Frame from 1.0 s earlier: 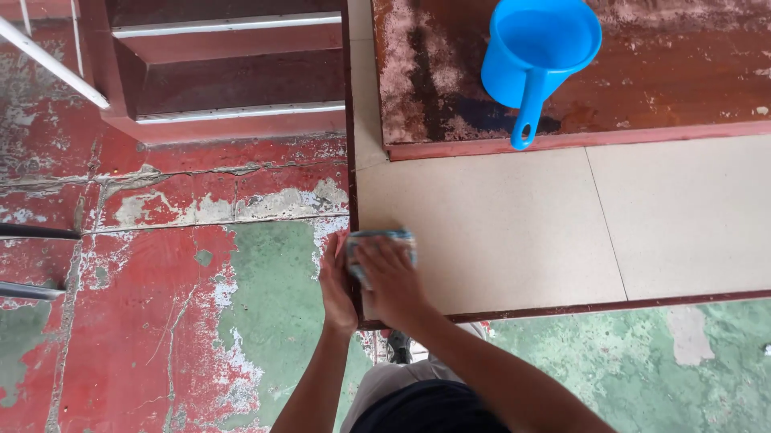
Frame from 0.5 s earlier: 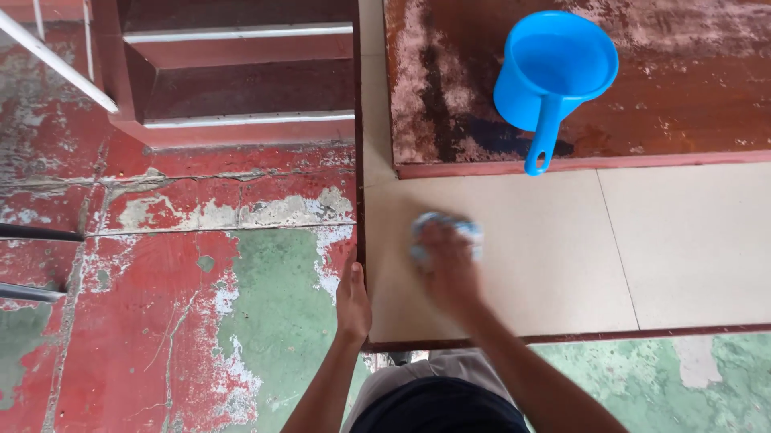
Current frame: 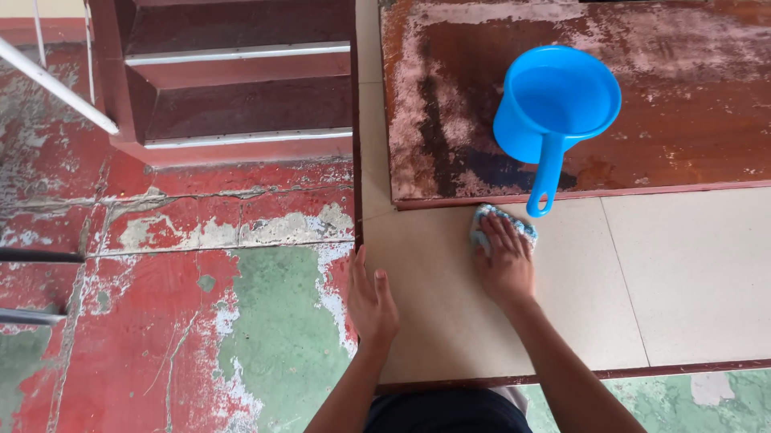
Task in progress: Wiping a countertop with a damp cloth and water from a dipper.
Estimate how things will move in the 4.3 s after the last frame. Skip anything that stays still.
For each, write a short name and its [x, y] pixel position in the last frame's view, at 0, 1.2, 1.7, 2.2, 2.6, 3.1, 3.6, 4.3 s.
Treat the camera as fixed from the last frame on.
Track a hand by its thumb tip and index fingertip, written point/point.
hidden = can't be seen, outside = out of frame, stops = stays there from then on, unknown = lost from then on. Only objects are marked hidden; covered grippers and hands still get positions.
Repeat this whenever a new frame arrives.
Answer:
blue and white cloth: [502, 230] [454, 302] [483, 320] [511, 323] [506, 241] [508, 231] [545, 332] [550, 342]
left hand: [380, 269]/[360, 248] [402, 267]/[381, 243] [460, 310]/[436, 286] [517, 345]/[486, 309] [524, 345]/[489, 312] [515, 344]/[485, 316] stops
right hand: [481, 246]/[486, 217] [444, 335]/[432, 296] [482, 346]/[464, 317] [514, 355]/[493, 330] [499, 270]/[486, 242] [507, 262]/[492, 236] [557, 344]/[535, 330] [559, 394]/[537, 359]

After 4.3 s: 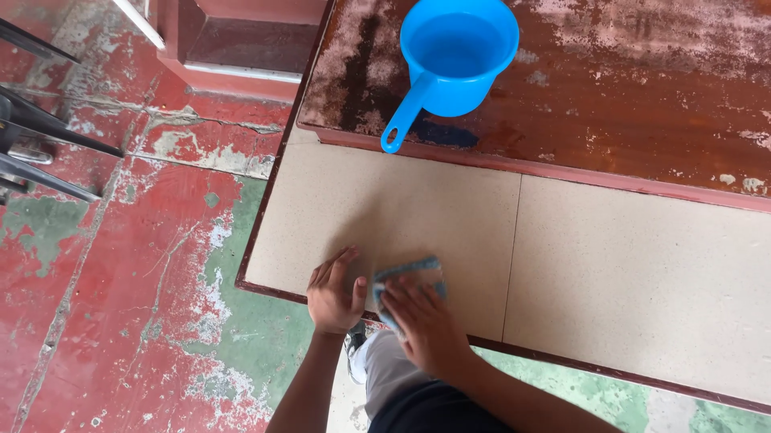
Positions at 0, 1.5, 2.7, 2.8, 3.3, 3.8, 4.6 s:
blue and white cloth: [408, 289] [518, 230] [387, 192] [441, 204] [427, 225] [302, 239] [290, 253]
left hand: [364, 273]/[354, 251] [371, 270]/[356, 247] [296, 251]/[288, 239] [295, 248]/[285, 237] [299, 254]/[285, 234] [260, 263]/[262, 240] [223, 267]/[254, 242]
right hand: [402, 337]/[384, 296] [485, 248]/[501, 216] [360, 211]/[365, 181] [413, 221]/[421, 191] [393, 238]/[407, 210] [273, 272]/[279, 231] [253, 282]/[264, 246]

